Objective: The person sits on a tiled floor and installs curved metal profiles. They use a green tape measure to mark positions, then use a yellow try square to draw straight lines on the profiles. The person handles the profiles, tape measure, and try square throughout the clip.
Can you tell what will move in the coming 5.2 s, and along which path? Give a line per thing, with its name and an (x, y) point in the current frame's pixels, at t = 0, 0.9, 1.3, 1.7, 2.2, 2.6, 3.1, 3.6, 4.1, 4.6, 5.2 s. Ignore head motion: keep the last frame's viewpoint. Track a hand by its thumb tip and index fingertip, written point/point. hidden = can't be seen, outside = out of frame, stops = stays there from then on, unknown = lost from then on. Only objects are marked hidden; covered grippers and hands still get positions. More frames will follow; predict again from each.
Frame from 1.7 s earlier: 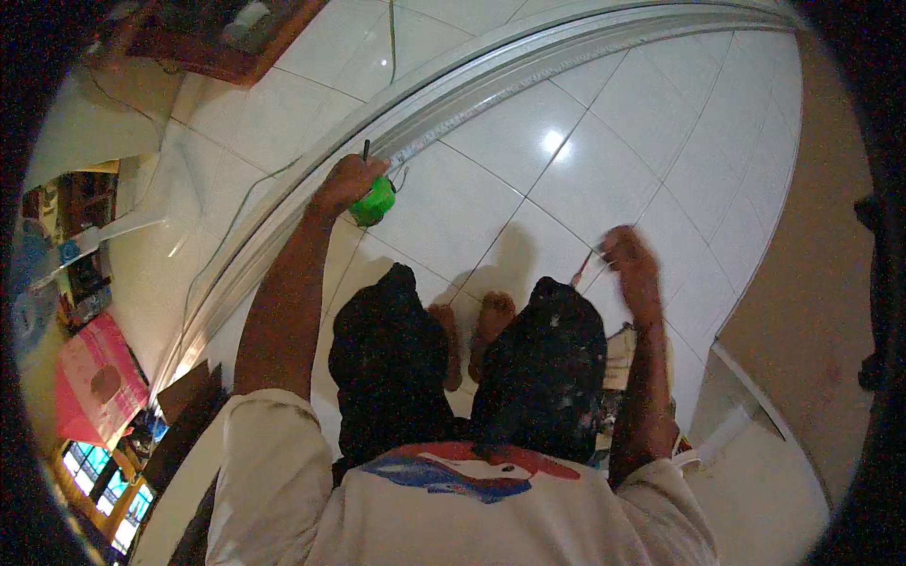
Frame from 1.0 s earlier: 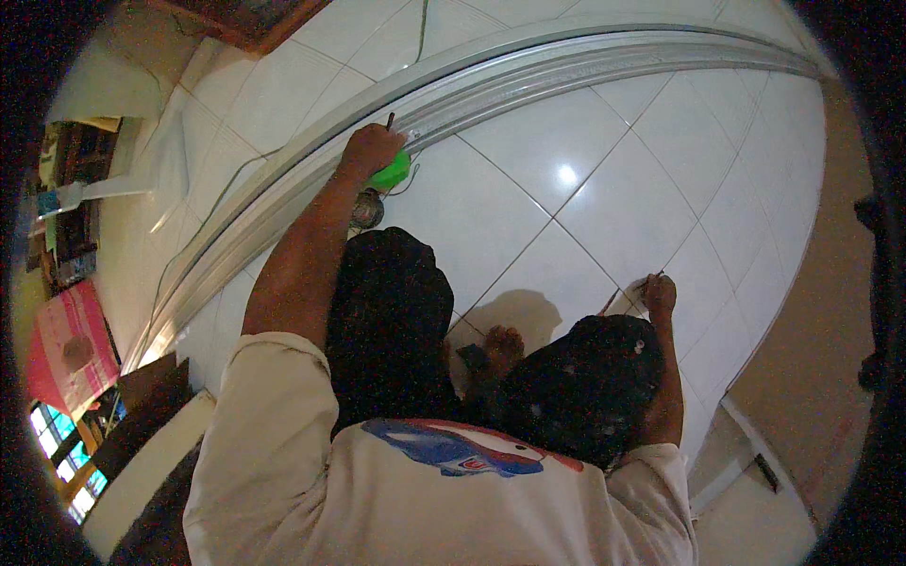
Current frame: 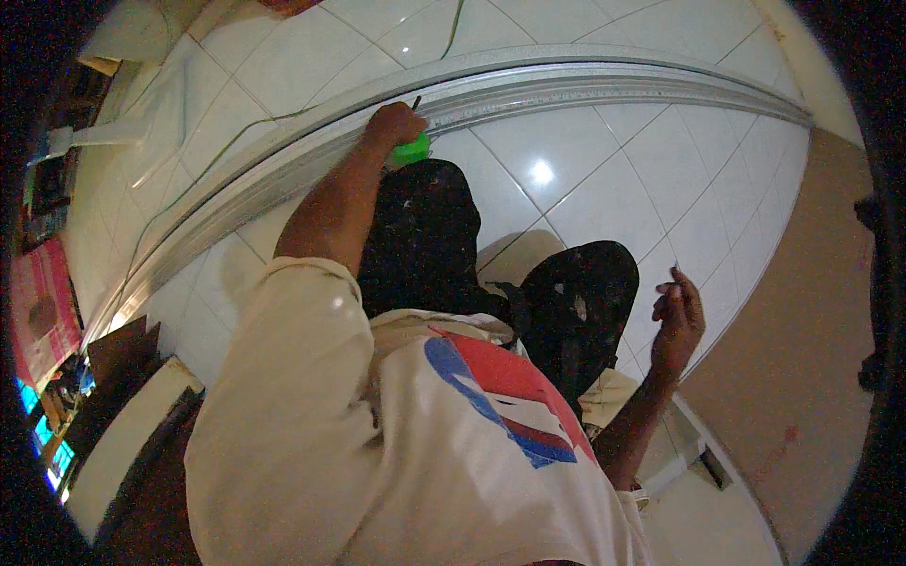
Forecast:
green tape measure: (411, 147) (386, 190) (393, 182) (401, 171) (401, 161) (392, 165) stops
thin marking tool: (674, 277) (468, 124) (472, 108) (458, 122) (448, 120) (440, 122) stops
left hand: (422, 125)/(406, 123) (409, 164)/(387, 169) (410, 155)/(403, 157) (419, 144)/(398, 147) (411, 137)/(391, 133) (404, 141)/(385, 139) (406, 139)/(385, 140) (407, 141)/(385, 141) (408, 142)/(388, 140) (408, 136)/(387, 138) (407, 144)/(390, 143)
right hand: (676, 286)/(672, 273) (461, 121)/(461, 117) (474, 105)/(473, 102) (455, 128)/(456, 121) (442, 123)/(444, 119) (435, 126)/(439, 122) stops

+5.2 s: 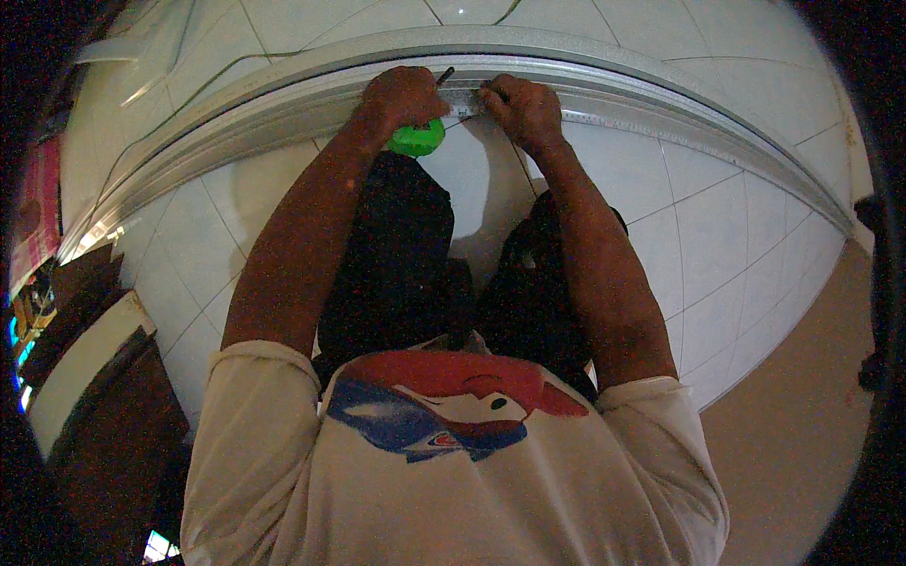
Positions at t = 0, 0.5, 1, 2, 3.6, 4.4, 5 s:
green tape measure: (416, 136) (417, 140) (417, 139) (418, 138) (538, 285) (592, 303) (639, 311)
thin marking tool: (488, 91) (488, 94) (485, 98) (488, 95) (734, 271) (755, 310) hidden
left hand: (441, 112)/(420, 105) (450, 113)/(419, 108) (443, 116)/(424, 108) (441, 114)/(424, 107) (582, 294)/(545, 286) (643, 323)/(611, 303) (685, 335)/(658, 312)
right hand: (481, 95)/(490, 93) (480, 98)/(484, 94) (478, 99)/(486, 96) (481, 100)/(488, 93) (743, 265)/(740, 266) (767, 307)/(764, 300) (771, 306)/(771, 304)

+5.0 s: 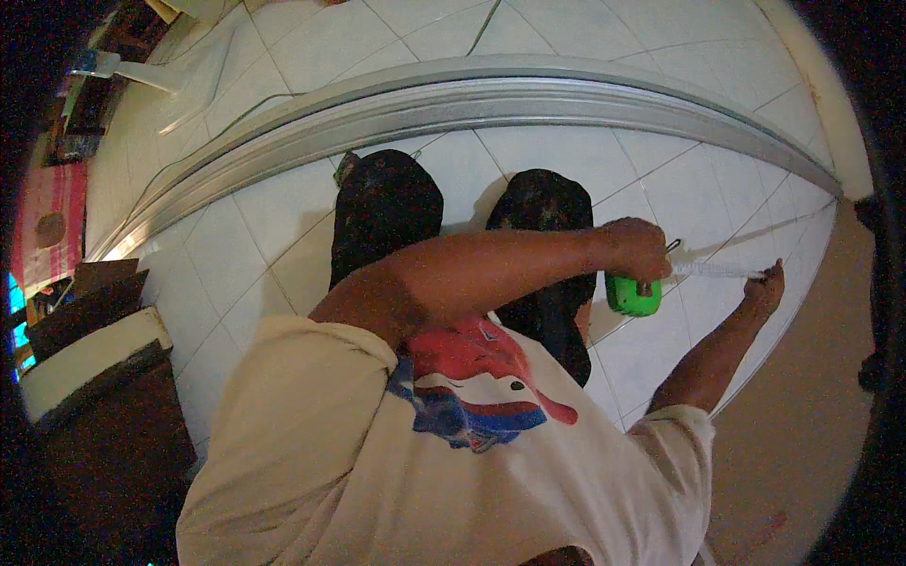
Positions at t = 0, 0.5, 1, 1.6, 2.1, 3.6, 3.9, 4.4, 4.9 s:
green tape measure: (634, 293) (677, 281) (639, 270) (645, 230) (670, 222) (681, 240) (705, 263) (689, 238) (624, 219)
thin marking tool: hidden hidden (736, 248) (625, 142) hidden hidden hidden hidden hidden
left hand: (670, 277)/(641, 266) (694, 260)/(680, 251) (664, 249)/(641, 245) (668, 197)/(649, 194) (686, 212)/(681, 208) (695, 228)/(685, 220) (706, 249)/(701, 238) (695, 217)/(684, 214) (642, 201)/(628, 196)
right hand: (770, 266)/(771, 265) (771, 263)/(781, 252) (749, 242)/(739, 233) (628, 142)/(635, 137) (602, 114)/(616, 111) (598, 118)/(612, 111) (598, 120)/(606, 123) (586, 122)/(595, 111) (614, 182)/(611, 172)

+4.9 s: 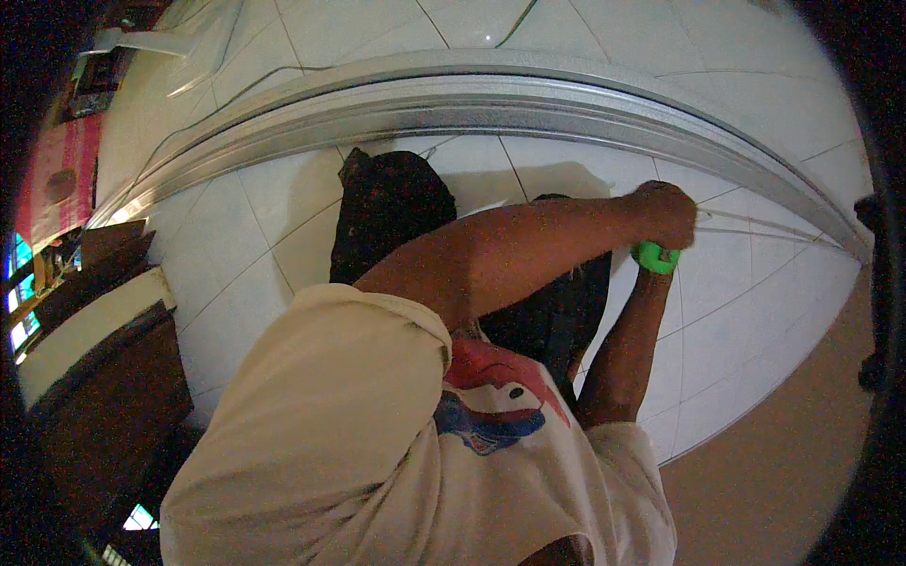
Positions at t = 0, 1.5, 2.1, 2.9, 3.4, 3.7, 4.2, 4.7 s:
green tape measure: (657, 256) (657, 257) (669, 274) (656, 274) hidden hidden hidden hidden
left hand: (681, 243)/(667, 231) (303, 201)/(285, 178) (321, 195)/(296, 170) (321, 164)/(303, 141) (669, 265)/(661, 232) (668, 230)/(660, 210) (684, 214)/(669, 185) (485, 91)/(473, 73)
right hand: (654, 206)/(653, 193) (635, 250)/(663, 263) (651, 272)/(675, 276) (642, 268)/(662, 287) (654, 261)/(658, 256) (657, 237)/(656, 234) (691, 225)/(681, 218) (654, 116)/(648, 109)

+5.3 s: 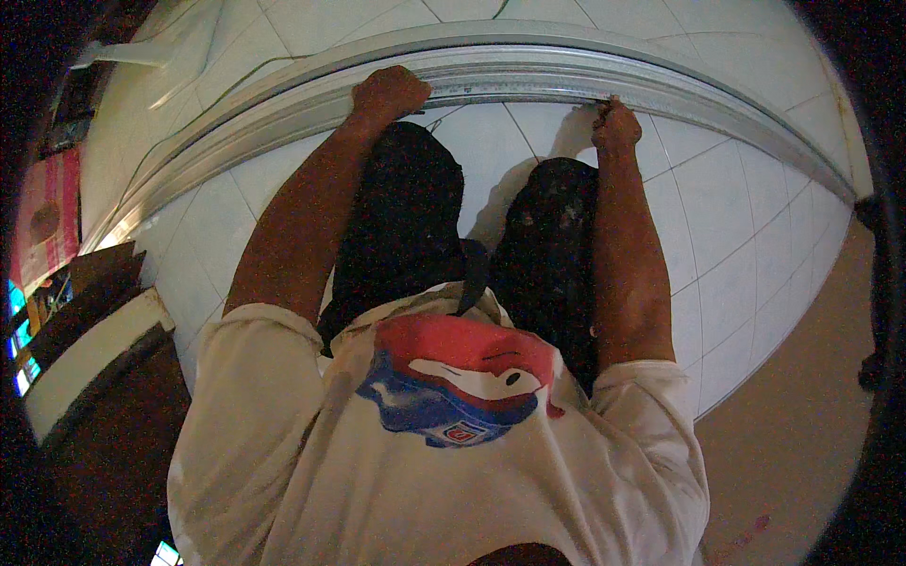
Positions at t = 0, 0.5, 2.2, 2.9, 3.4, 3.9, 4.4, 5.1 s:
green tape measure: hidden hidden hidden (623, 289) (622, 281) (602, 309) stops
left hand: (419, 93)/(404, 89) (412, 94)/(399, 89) (650, 266)/(629, 225) (452, 116)/(447, 73) (462, 96)/(449, 74) (471, 92)/(458, 65) (464, 94)/(451, 70) (394, 77)/(392, 55)
right hand: (600, 99)/(601, 106) (598, 105)/(600, 106) (664, 280)/(636, 263) (638, 291)/(637, 288) (641, 313)/(648, 307) (688, 441)/(699, 431) (584, 507)/(593, 502) (609, 398)/(611, 392)

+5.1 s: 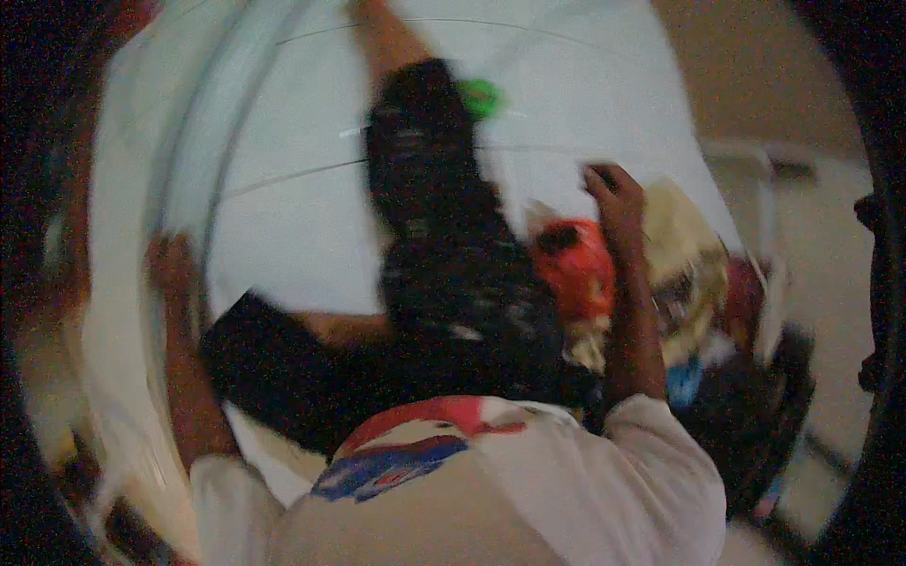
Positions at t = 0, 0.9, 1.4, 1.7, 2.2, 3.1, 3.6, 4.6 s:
pale yellow tool bag: (679, 276) (679, 276) (627, 277) (644, 314) (659, 336) (664, 344) (664, 344) hidden
orange plastic bag: (572, 269) (572, 269) (572, 269) (572, 269) (579, 273) (588, 245) (588, 245) hidden
left hand: (191, 243)/(175, 235) (142, 272)/(140, 254) (146, 267)/(140, 267) (143, 272)/(144, 257) (154, 264)/(149, 266) (154, 276)/(148, 260) (181, 246)/(169, 231) (181, 207)/(168, 191)
right hand: (594, 178)/(592, 173) (665, 332)/(664, 331) (631, 365)/(641, 362) (592, 372)/(600, 365) (542, 301)/(556, 290) (533, 396)/(544, 385) (610, 376)/(612, 362) (254, 293)/(254, 278)

